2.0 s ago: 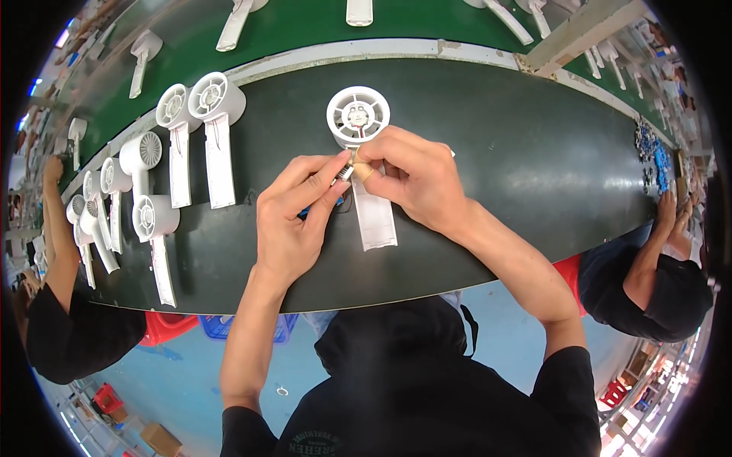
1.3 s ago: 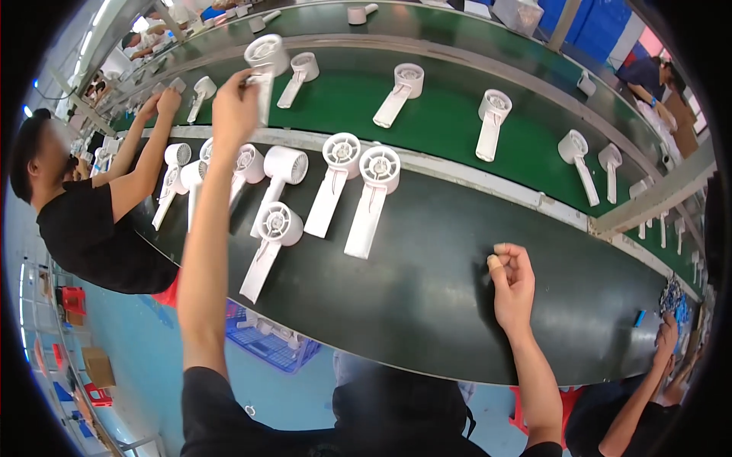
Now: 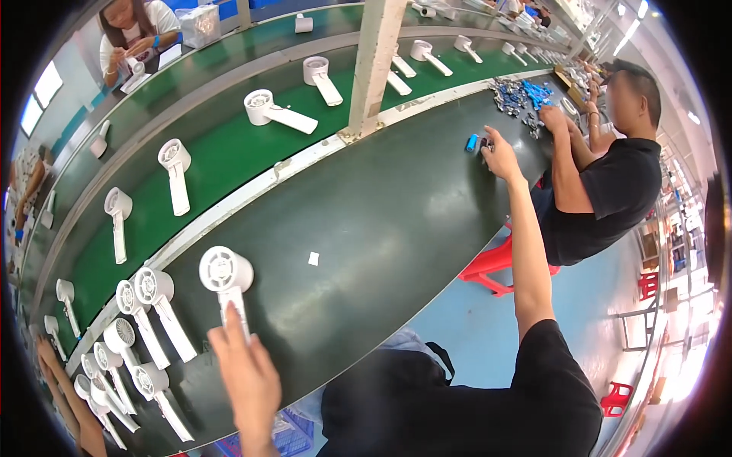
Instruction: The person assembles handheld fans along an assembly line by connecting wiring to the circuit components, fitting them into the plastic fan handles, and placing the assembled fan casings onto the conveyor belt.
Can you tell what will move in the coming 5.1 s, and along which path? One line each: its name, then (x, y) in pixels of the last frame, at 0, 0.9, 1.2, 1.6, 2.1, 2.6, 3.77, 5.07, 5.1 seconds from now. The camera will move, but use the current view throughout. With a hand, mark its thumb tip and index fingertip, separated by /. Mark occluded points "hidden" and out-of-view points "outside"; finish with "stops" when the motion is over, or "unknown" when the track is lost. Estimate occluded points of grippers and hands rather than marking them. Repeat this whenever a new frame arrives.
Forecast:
white handheld fan casing: (229, 286) (254, 288) (255, 281) (256, 285) (256, 287) (254, 288) (257, 287) (127, 297) (88, 315)
circuit board with blue battery: (479, 144) (199, 353) (211, 342) (224, 331) (236, 320) (237, 319) (245, 316) hidden hidden
left hand: (250, 342)/(228, 303) (230, 333)/(214, 310) (277, 318)/(272, 313) (257, 324)/(253, 312) (260, 320)/(245, 300) (262, 319)/(246, 299) (259, 318)/(246, 297) (163, 306)/(139, 286) (131, 301)/(108, 283)
right hand: (486, 146)/(486, 128) (282, 282)/(263, 265) (284, 292)/(272, 289) (273, 308)/(264, 304) (266, 306)/(265, 301) (265, 304)/(265, 300) (267, 303)/(264, 301) (295, 249)/(289, 234) (296, 249)/(289, 234)

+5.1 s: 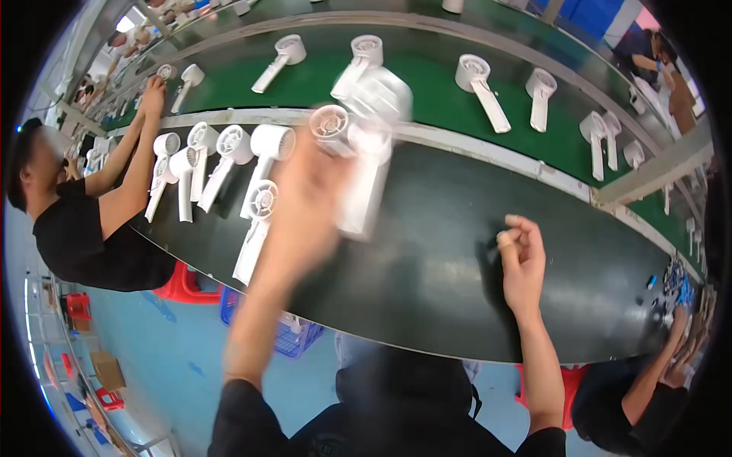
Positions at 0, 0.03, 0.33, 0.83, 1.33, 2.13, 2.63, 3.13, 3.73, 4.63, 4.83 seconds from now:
white handheld fan casing: (372, 126) (320, 91) (200, 51) (257, 88) stops
white handheld fan casing: (284, 58) (284, 58) (284, 58) (283, 51) (373, 134) (529, 257) (479, 236) (472, 232) stops
circuit board with blue battery: hidden hidden (204, 75) (207, 85) (215, 104) stops
circuit board with blue battery: (652, 286) (652, 286) (652, 286) (652, 286) (652, 286) (489, 275) (453, 253) (419, 235) (435, 237) (441, 244) (442, 245)
left hand: (348, 164)/(336, 126) (309, 128)/(295, 93) (209, 77)/(210, 71) (279, 67)/(268, 48) (316, 189)/(328, 125) (517, 300)/(531, 242) (441, 260)/(449, 249) (455, 236)/(452, 253) (443, 252)/(451, 224) (447, 259)/(461, 234) (446, 260)/(460, 235)
right hand: (500, 234)/(505, 218) (499, 234)/(504, 218) (492, 235)/(497, 221) (494, 242)/(502, 228) (651, 300)/(661, 293) (514, 303)/(559, 234) (480, 265)/(480, 251) (462, 254)/(469, 242) (466, 249)/(476, 246) (466, 251)/(474, 245) (467, 255)/(477, 248)

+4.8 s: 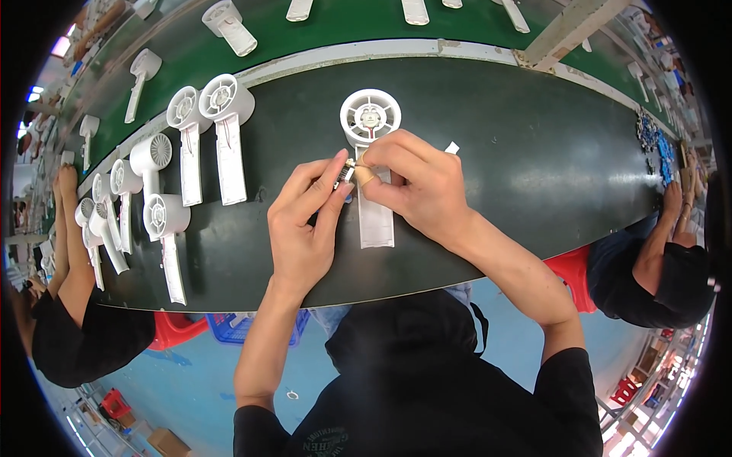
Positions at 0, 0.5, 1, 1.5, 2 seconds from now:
white handheld fan casing: (372, 146) (374, 149) (369, 144) (154, 67) (164, 76)
white handheld fan casing: (142, 75) (142, 75) (142, 75) (142, 75) (133, 88)
circuit board with blue battery: (345, 174) (352, 178) (364, 166) (132, 85) (150, 110)
left hand: (343, 189)/(346, 154) (346, 192)/(354, 160) (358, 187)/(350, 146) (139, 84)/(135, 72) (128, 119)/(118, 113)
right hand: (367, 173)/(371, 161) (371, 179)/(366, 164) (393, 146)/(394, 128) (392, 149)/(395, 128) (399, 153)/(400, 138)

